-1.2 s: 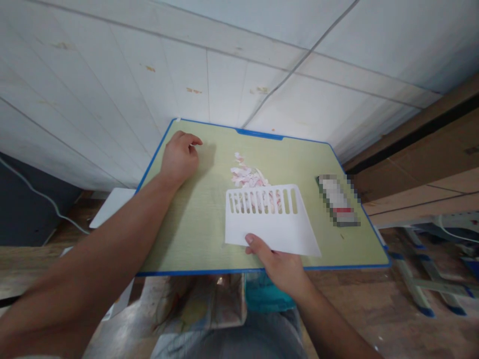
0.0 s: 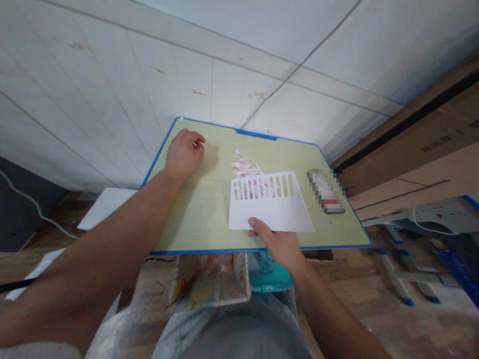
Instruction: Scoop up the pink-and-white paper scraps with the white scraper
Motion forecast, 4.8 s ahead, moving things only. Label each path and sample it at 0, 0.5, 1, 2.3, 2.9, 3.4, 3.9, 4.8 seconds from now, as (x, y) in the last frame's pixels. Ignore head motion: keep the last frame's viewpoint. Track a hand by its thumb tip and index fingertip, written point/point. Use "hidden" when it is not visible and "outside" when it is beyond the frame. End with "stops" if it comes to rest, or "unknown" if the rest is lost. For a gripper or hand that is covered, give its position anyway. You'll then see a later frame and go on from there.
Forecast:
white slotted plastic scraper: (268, 202) (263, 206) (260, 206) (281, 188) (285, 193) (303, 210) (303, 210) (310, 206)
narrow white paper scrap: hidden hidden hidden (239, 196) (246, 214) (264, 237) (271, 246) hidden
left hand: (197, 146)/(204, 145) (197, 146)/(204, 145) (197, 147)/(202, 148) (200, 142)/(202, 141) (203, 142)/(205, 139) (202, 138)/(202, 138) stops
right hand: (247, 219)/(252, 237) (245, 226)/(249, 235) (243, 224)/(248, 227) (263, 202)/(265, 219) (271, 209)/(274, 225) (291, 226)/(296, 242) (292, 227)/(298, 242) (299, 221)/(303, 229)

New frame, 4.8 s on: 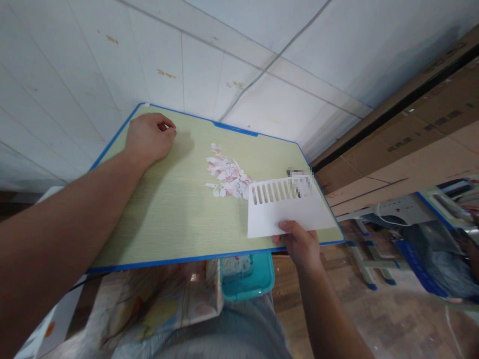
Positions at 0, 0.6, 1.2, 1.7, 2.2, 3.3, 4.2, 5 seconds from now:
white slotted plastic scraper: (288, 206) (272, 186) (262, 185) (262, 193) (274, 202) (274, 207) (277, 203) (263, 201)
small white paper scrap: hidden hidden hidden (218, 217) (229, 227) (239, 247) hidden hidden
bent white paper scrap: hidden hidden (215, 194) (212, 206) (221, 218) (221, 218) (221, 218) (217, 223)
right hand: (278, 222)/(282, 231) (253, 198)/(251, 212) (242, 198)/(246, 218) (247, 210)/(250, 229) (260, 220)/(264, 238) (265, 226)/(269, 235) (265, 220)/(269, 236) (247, 212)/(247, 230)

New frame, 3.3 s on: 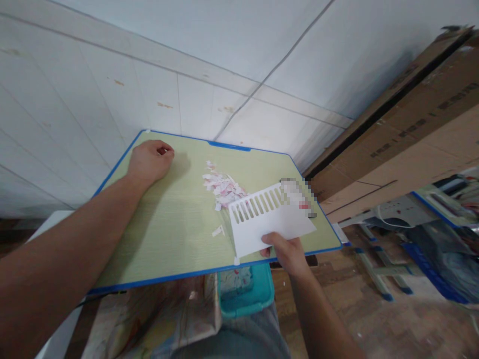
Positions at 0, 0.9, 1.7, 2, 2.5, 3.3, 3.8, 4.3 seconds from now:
white slotted plastic scraper: (269, 218) (271, 214) (258, 213) (264, 209) (255, 212) (261, 211) (267, 215) (271, 218)
bent white paper scrap: (218, 231) (218, 231) (214, 238) (218, 232) (211, 242) (219, 231) (230, 248) (238, 260)
right hand: (261, 238)/(265, 247) (260, 232)/(265, 247) (242, 225)/(244, 243) (249, 224)/(251, 243) (240, 226)/(245, 246) (246, 226)/(253, 248) (254, 233)/(256, 251) (260, 236)/(266, 251)

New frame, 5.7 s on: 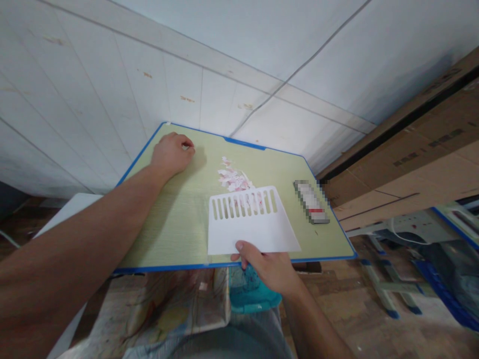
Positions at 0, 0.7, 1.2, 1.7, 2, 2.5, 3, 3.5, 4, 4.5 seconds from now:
white slotted plastic scraper: (249, 221) (286, 202) (276, 198) (271, 200) (271, 199) (270, 200) (269, 199) (264, 210) (242, 220) (280, 216)
square white paper scrap: hidden hidden hidden hidden hidden hidden (198, 248) (198, 248) (199, 251) (237, 245)
square white paper scrap: hidden (232, 203) (228, 214) stops
right hand: (234, 239)/(246, 269) (267, 210)/(264, 227) (257, 209)/(258, 227) (254, 211)/(258, 233) (255, 211)/(256, 231) (251, 208)/(250, 227) (248, 206)/(251, 229) (246, 221)/(249, 248) (225, 240)/(232, 265) (262, 233)/(267, 252)

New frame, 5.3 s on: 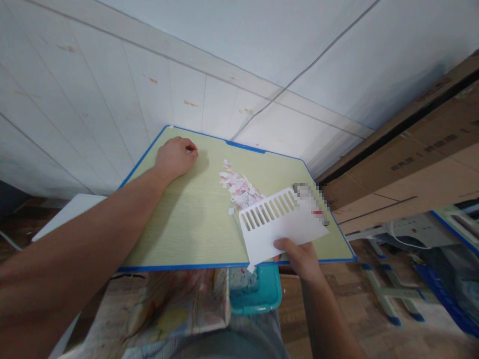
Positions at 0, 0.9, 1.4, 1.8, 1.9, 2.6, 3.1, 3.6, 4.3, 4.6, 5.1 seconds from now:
white slotted plastic scraper: (281, 223) (307, 207) (299, 206) (294, 208) (293, 207) (295, 207) (289, 212) (281, 216) (264, 224) stops
right hand: (273, 241)/(278, 252) (286, 210)/(282, 224) (279, 212)/(276, 226) (277, 215)/(275, 228) (276, 214)/(274, 228) (278, 215)/(278, 226) (276, 222)/(275, 241) (265, 227)/(269, 250) (247, 236)/(249, 255) stops

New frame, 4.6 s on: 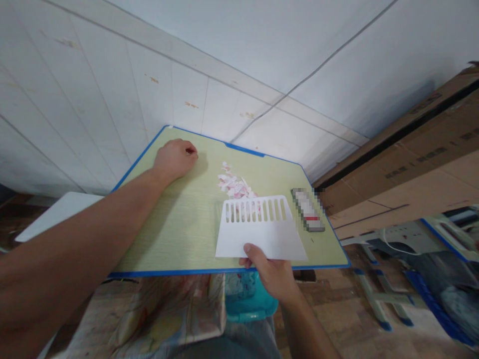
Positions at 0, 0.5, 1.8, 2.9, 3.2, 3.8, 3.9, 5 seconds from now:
white slotted plastic scraper: (260, 228) (261, 227) (270, 219) (276, 207) (272, 203) (270, 203) (267, 204) (275, 202)
right hand: (243, 243)/(244, 261) (245, 242)/(246, 262) (255, 233)/(255, 251) (257, 215)/(256, 233) (254, 209)/(252, 226) (253, 214)/(252, 229) (252, 214)/(254, 233) (256, 209)/(254, 227)

